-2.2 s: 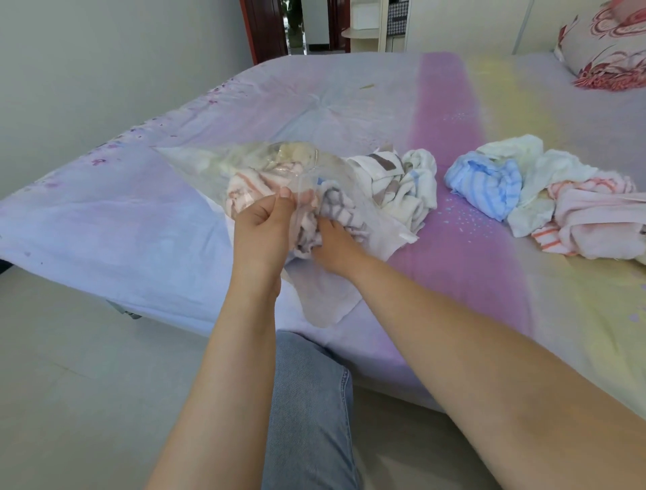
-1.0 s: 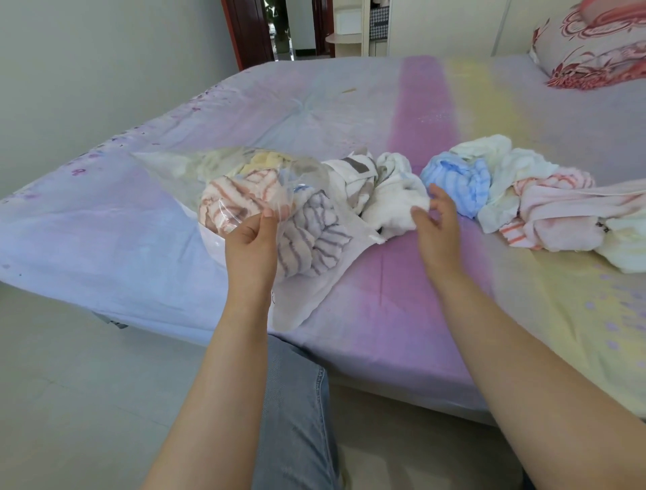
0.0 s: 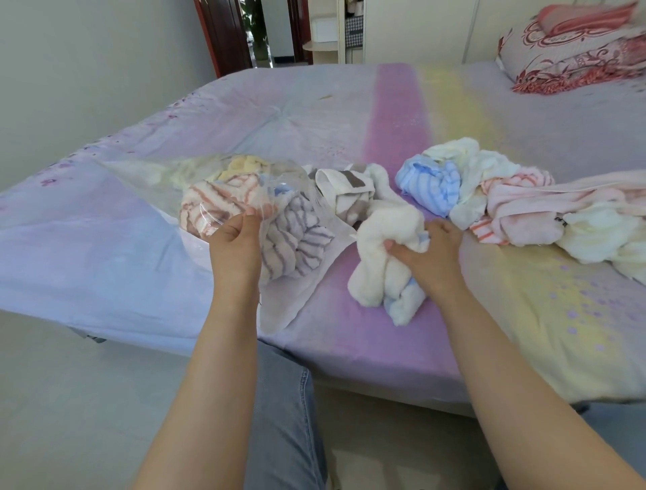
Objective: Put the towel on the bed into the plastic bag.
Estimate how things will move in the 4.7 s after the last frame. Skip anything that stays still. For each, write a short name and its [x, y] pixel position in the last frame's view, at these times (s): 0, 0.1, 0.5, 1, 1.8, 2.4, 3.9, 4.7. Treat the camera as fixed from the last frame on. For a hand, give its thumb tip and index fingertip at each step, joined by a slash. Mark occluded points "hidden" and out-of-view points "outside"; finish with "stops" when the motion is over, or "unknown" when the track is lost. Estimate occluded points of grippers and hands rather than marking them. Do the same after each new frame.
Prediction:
clear plastic bag: [250, 217] [251, 217] [234, 203] [249, 221] [234, 217] [212, 207] [244, 210] [250, 210]
white towel with pale blue trim: [389, 258] [384, 250] [330, 263] [372, 323] [290, 248] [268, 213] [279, 221] [279, 221]
white towel with wide brown stripes: [343, 192] [343, 192] [343, 192] [343, 192] [343, 192] [343, 192] [407, 241] [404, 302]
left hand: [260, 206]/[261, 216] [264, 205]/[263, 215] [256, 205]/[259, 217] [252, 210]/[270, 215] [260, 230]/[255, 229] [222, 216]/[224, 242] [256, 201]/[250, 235] [262, 202]/[258, 237]
right hand: [387, 241]/[410, 232] [380, 242]/[405, 220] [329, 239]/[353, 212] [361, 298]/[360, 284] [299, 279]/[322, 241] [236, 236]/[241, 207] [405, 225]/[404, 220] [394, 290]/[382, 280]

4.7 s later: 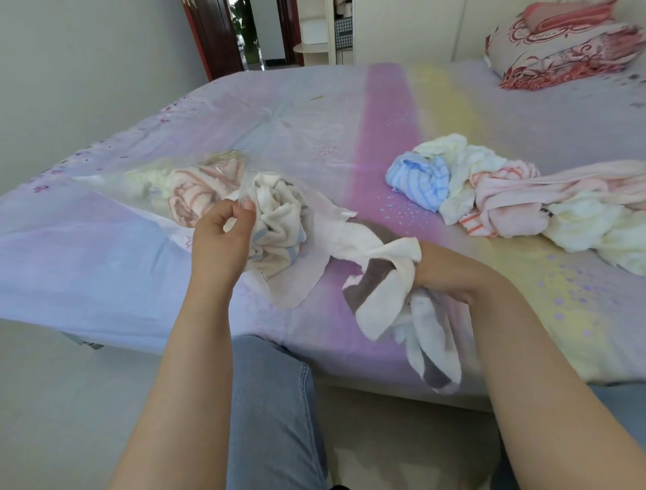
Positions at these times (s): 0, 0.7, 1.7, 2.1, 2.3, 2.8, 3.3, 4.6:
clear plastic bag: [240, 207] [228, 218] [210, 201] [220, 208] [228, 215] [257, 204] [331, 201] [297, 182]
white towel with wide brown stripes: [394, 293] [288, 251] [230, 208] [262, 225] [266, 239] [266, 239] [266, 239] [306, 184]
left hand: [252, 199]/[249, 233] [239, 208]/[232, 237] [211, 225]/[205, 253] [227, 219]/[242, 234] [251, 244]/[201, 223] [288, 248]/[252, 222] [317, 263]/[287, 252] [296, 239]/[307, 244]
right hand: [384, 282]/[373, 273] [286, 288]/[275, 247] [231, 247]/[223, 224] [264, 271]/[247, 232] [308, 236]/[321, 208] [353, 240]/[340, 237] [418, 243]/[434, 225] [290, 203]/[284, 187]

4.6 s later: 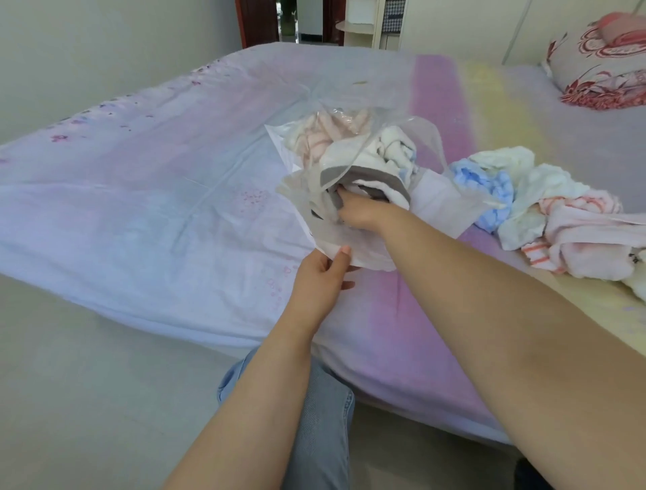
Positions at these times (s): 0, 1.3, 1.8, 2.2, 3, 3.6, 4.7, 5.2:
clear plastic bag: [363, 182] [385, 200] [385, 200] [385, 200] [385, 200] [385, 200] [378, 200] [382, 197]
white towel with wide brown stripes: [361, 182] [383, 210] stops
pale pink towel: [596, 240] [636, 267] [566, 268] [579, 251] [501, 320] [480, 303] [403, 239] [452, 283]
left hand: [346, 247]/[358, 254] [515, 348]/[501, 269] [477, 318]/[457, 320] [482, 309]/[467, 268] [452, 315]/[458, 294] [459, 318]/[466, 265] [353, 259]/[366, 279] [381, 278]/[370, 308]
right hand: [335, 200]/[330, 180] [495, 323]/[499, 305] [583, 279]/[571, 242] [525, 256]/[537, 211] [541, 345]/[549, 326] [475, 305]/[489, 262] [415, 261]/[430, 216] [460, 285]/[475, 244]

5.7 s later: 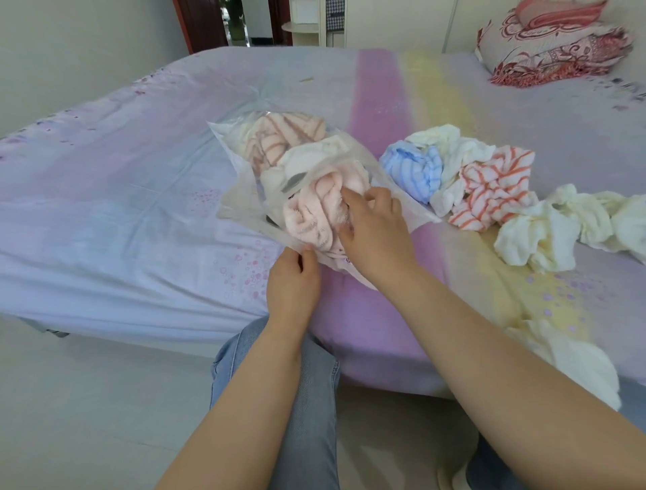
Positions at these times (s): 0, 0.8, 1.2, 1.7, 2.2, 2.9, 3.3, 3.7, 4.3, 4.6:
clear plastic bag: [308, 182] [314, 174] [323, 182] [323, 181] [314, 183] [309, 184] [316, 188] [320, 190] [309, 184] [308, 184]
pale pink towel: [325, 210] [333, 187] [352, 203] stops
small cream towel: [575, 359] [575, 359] [575, 359] [509, 344] [336, 232] [260, 214] [341, 246] stops
small cream towel: [538, 237] [538, 237] [538, 237] [538, 237] [538, 237] [538, 237] [538, 237] [516, 236] [352, 234] [299, 205]
left hand: [303, 247]/[306, 270] [307, 240]/[319, 259] [324, 239]/[320, 269] [322, 242]/[319, 268] [309, 244]/[318, 267] [296, 242]/[308, 272] [313, 241]/[317, 268] [330, 245]/[331, 269] [319, 253]/[327, 269] [300, 245]/[296, 259]
right hand: [344, 220]/[346, 182] [301, 209]/[295, 206] [406, 299]/[416, 263] [502, 310]/[496, 288] [348, 223]/[342, 206] [279, 222]/[267, 234] [447, 227]/[443, 211] [502, 245]/[518, 232] [341, 210]/[364, 192] [300, 198]/[313, 179]

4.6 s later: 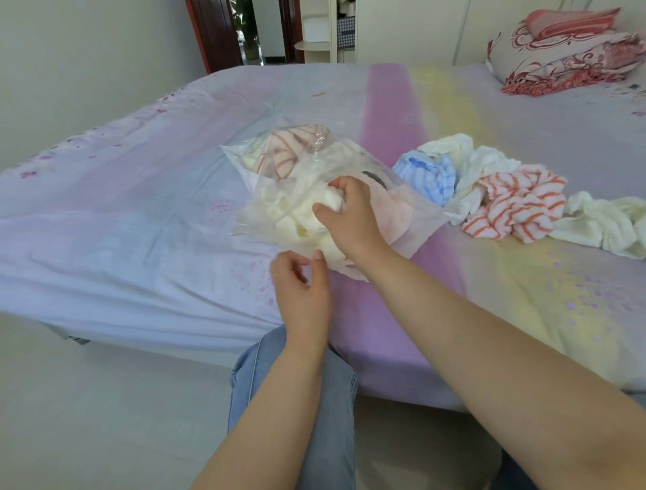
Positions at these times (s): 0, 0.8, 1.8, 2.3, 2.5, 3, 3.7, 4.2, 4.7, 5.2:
clear plastic bag: [323, 192] [341, 177] [359, 191] [355, 192] [350, 193] [353, 195] [313, 146] [348, 178] [348, 180] [344, 174]
small cream towel: [315, 212] [314, 165] [311, 159] stops
red and white striped towel: [517, 204] [517, 204] [541, 193] [503, 211] [461, 239] [457, 253] [353, 235] [368, 164] [375, 160] [375, 149]
left hand: [315, 252]/[311, 266] [289, 184]/[304, 127] [336, 195]/[371, 137] [346, 207]/[372, 148] [330, 195]/[357, 135] [319, 189]/[338, 140] [345, 172]/[349, 159] [329, 173]/[349, 129] stops
right hand: [315, 206]/[328, 187] [302, 194]/[296, 178] [512, 222]/[503, 205] [469, 245]/[467, 243] [436, 243]/[457, 214] [456, 244]/[469, 259] [386, 219]/[412, 195] [349, 169]/[352, 164] [343, 190]/[348, 157] [348, 178]/[357, 150]

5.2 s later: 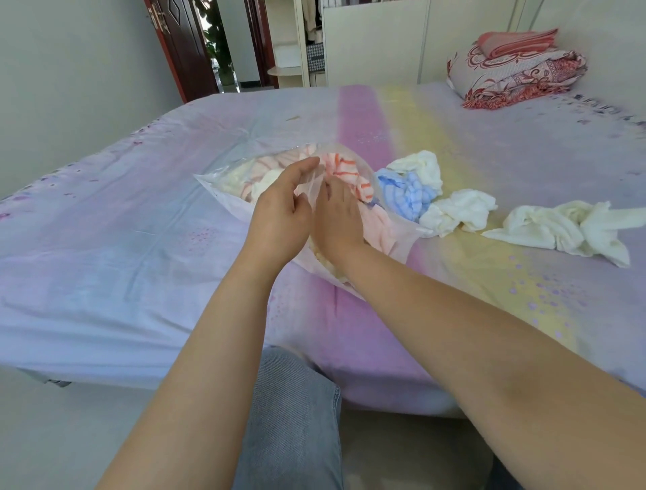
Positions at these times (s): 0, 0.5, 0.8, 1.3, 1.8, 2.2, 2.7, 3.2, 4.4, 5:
clear plastic bag: [311, 202] [315, 208] [324, 215] [329, 211] [332, 212] [331, 211] [332, 213] [323, 203] [320, 214] [334, 217]
long cream towel: [565, 229] [565, 229] [565, 229] [575, 231] [583, 232] [550, 235] [458, 256] [395, 241] hidden [287, 200]
left hand: [294, 203]/[315, 160] [319, 209]/[329, 166] [344, 217]/[348, 176] [352, 223]/[356, 188] [351, 231]/[357, 197] [353, 232]/[358, 198] [341, 234]/[354, 195] [323, 211]/[324, 180] [297, 223]/[296, 189] [329, 217]/[333, 184]
right hand: [319, 202]/[325, 176] [320, 209]/[324, 182] [437, 227]/[424, 212] [509, 246]/[529, 207] [506, 227]/[513, 209] [517, 244]/[528, 244] [448, 256]/[476, 245] [384, 260]/[412, 246] [320, 233]/[304, 230] [423, 232]/[428, 223]

